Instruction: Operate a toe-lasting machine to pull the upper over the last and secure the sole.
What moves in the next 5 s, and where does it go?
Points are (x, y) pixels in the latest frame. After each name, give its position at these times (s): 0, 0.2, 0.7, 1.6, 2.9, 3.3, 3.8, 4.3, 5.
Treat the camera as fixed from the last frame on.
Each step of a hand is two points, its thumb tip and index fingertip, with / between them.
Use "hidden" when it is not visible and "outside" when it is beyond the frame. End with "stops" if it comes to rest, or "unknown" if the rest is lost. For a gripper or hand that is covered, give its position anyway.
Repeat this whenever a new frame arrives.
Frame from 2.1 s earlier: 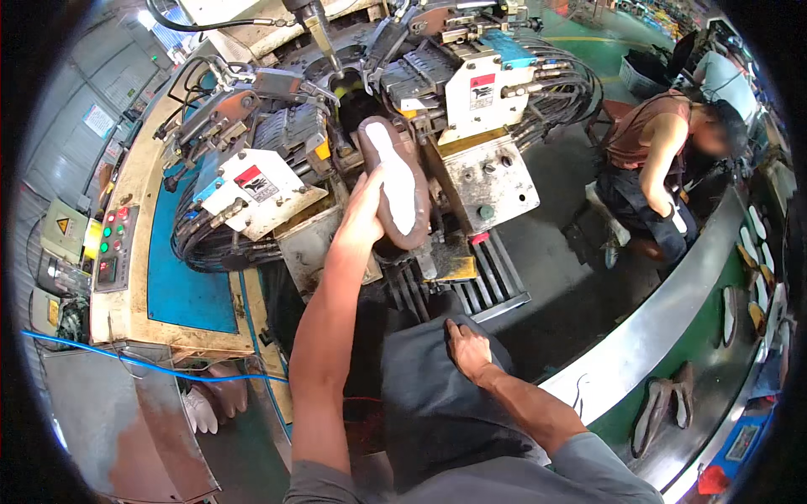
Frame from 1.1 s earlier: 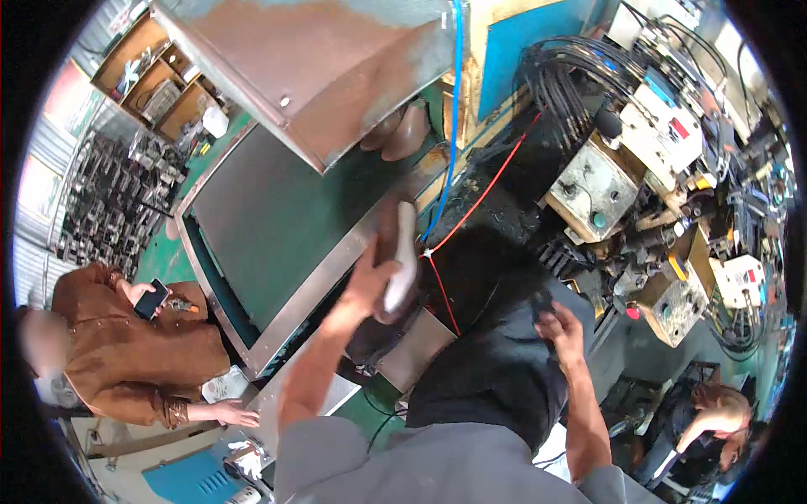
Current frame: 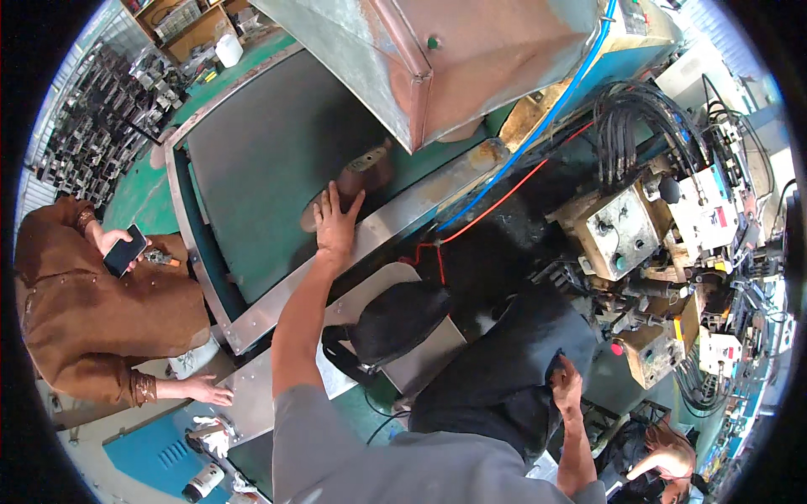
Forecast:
brown shoe on last with white insole: (352, 180) (349, 167) (326, 121) stops
brown shoe on last with white insole: hidden hidden hidden hidden (576, 402) (545, 354) (549, 342) (555, 351) (559, 346)
left hand: (345, 219)/(364, 191) (338, 200)/(356, 176) (314, 153)/(334, 131) (376, 197)/(384, 192) (606, 369)/(617, 367) (550, 302)/(549, 293) (548, 287)/(548, 284) (561, 299)/(563, 291) (555, 296)/(557, 290)
right hand: (560, 374)/(563, 357) (561, 374)/(563, 360) (597, 406)/(599, 396) outside (557, 426)/(566, 405) (527, 409)/(542, 374) (535, 404)/(540, 376) (533, 408)/(542, 380) (551, 401)/(558, 371)

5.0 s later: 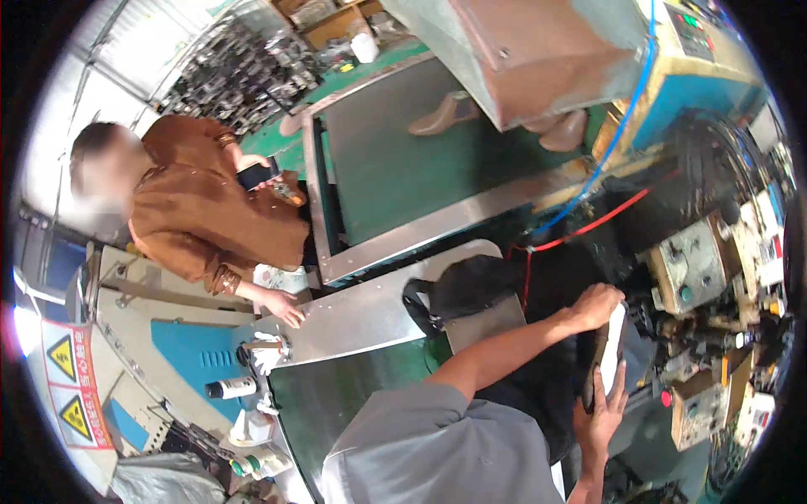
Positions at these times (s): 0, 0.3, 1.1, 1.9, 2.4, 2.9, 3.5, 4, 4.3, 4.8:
brown shoe on last with white insole: (608, 353) (599, 349) (750, 355) (756, 331) (774, 313) (781, 322) hidden hidden hidden hidden
left hand: (616, 305)/(619, 301) (604, 307)/(610, 303) (613, 355)/(621, 356) (605, 347)/(612, 348) (602, 346)/(610, 348) (623, 349)/(638, 333) (504, 311)/(487, 279) (490, 291)/(472, 262) (503, 279)/(484, 247) (521, 296)/(504, 255)
right hand: (584, 407)/(599, 371) (578, 405)/(590, 371) (728, 368)/(753, 352) (738, 340)/(758, 334) (765, 323)/(778, 318) (758, 336)/(776, 326) (614, 381)/(639, 379) (613, 370)/(638, 360) stops

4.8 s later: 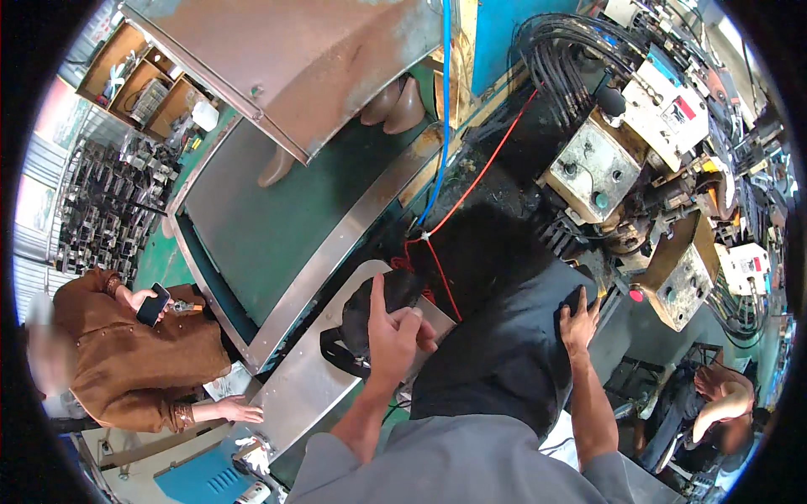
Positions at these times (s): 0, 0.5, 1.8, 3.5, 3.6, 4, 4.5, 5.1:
brown shoe on last with white insole: hidden (719, 171) hidden (534, 238) (514, 235) (320, 185) (285, 159) (265, 153)
left hand: (415, 313)/(382, 278) (463, 299)/(446, 258) (424, 282)/(418, 268) (516, 246)/(512, 214) (494, 243)/(491, 214) (340, 202)/(332, 169) (308, 175)/(317, 155) (316, 187)/(313, 167)
right hand: (566, 308)/(585, 286) (552, 305)/(576, 287) (561, 312)/(582, 292) (526, 288)/(550, 246) (504, 293)/(531, 246) (577, 238)/(570, 232) (256, 150)/(240, 53) (266, 135)/(237, 81)

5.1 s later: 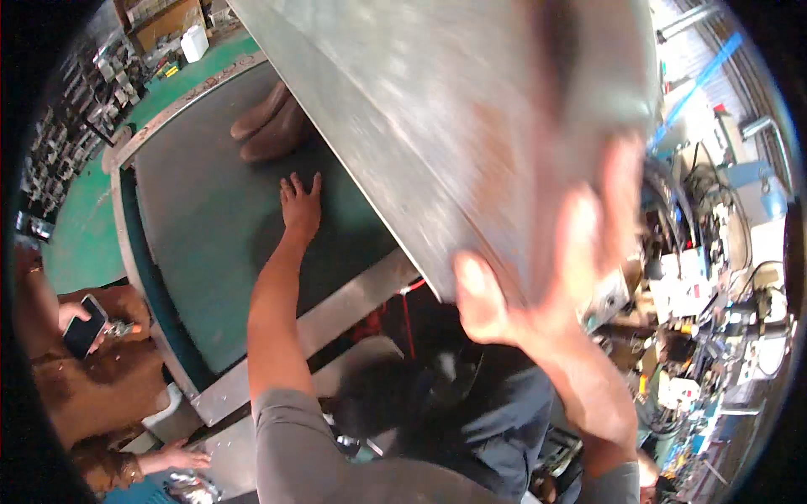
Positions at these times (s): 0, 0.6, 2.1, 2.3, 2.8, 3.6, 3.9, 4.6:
left hand: (309, 203)/(313, 176) (400, 400)/(401, 373) (500, 442)/(497, 435) (505, 439)/(503, 430) (499, 435)/(505, 424) (538, 423)/(539, 414) (522, 486)/(519, 493) (532, 466)/(536, 463)
right hand: (426, 242)/(483, 118) outside/(445, 483) (689, 464)/(712, 457) (689, 469)/(711, 463) (668, 461)/(697, 438) outside outside outside

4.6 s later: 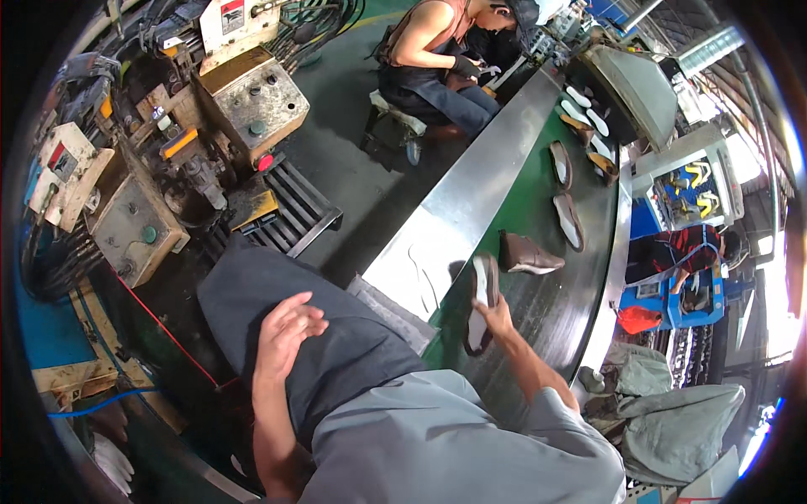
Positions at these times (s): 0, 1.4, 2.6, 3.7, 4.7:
brown shoe on last with white insole: (482, 302) (228, 343) (207, 352) (147, 102) (136, 81)
left hand: (304, 319)/(309, 296) (233, 387)/(189, 351) (182, 351)/(188, 347) (240, 291)/(224, 282) (236, 302)/(218, 291)
right hand: (473, 302)/(485, 290) (276, 353)/(236, 291) (263, 361)/(222, 370) (173, 140)/(161, 106) (140, 121)/(134, 81)

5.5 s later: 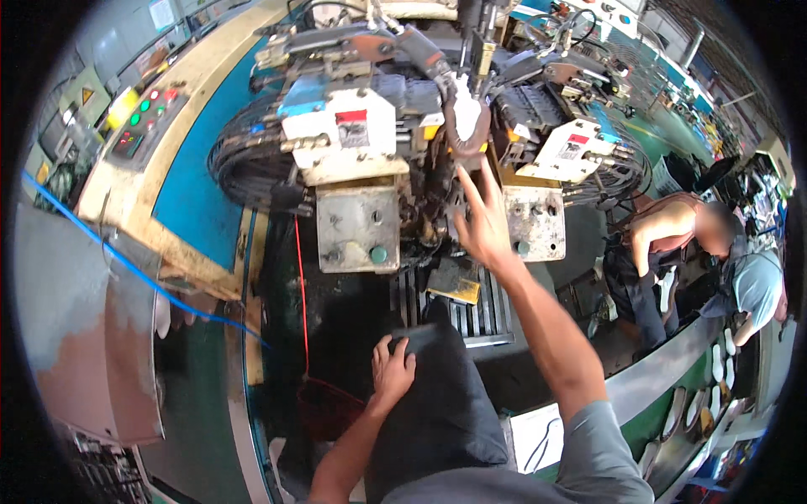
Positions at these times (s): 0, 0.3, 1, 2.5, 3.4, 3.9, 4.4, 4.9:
brown shoe on last with white insole: hidden (594, 483) (584, 472) (372, 422) (350, 412) (352, 414) (366, 414) (480, 372)
left hand: (412, 357)/(405, 339) (390, 355)/(387, 339) (373, 354)/(377, 339) (344, 372)/(345, 359) (299, 396)/(299, 371) outside (340, 371)/(333, 355) (389, 278)/(384, 261)
right hand: (460, 213)/(463, 171) (559, 446)/(571, 433) (568, 487)/(597, 474) (391, 430)/(400, 385) (425, 428)/(384, 417) (421, 424)/(382, 405) (420, 444)/(382, 435) (467, 426)/(463, 395)

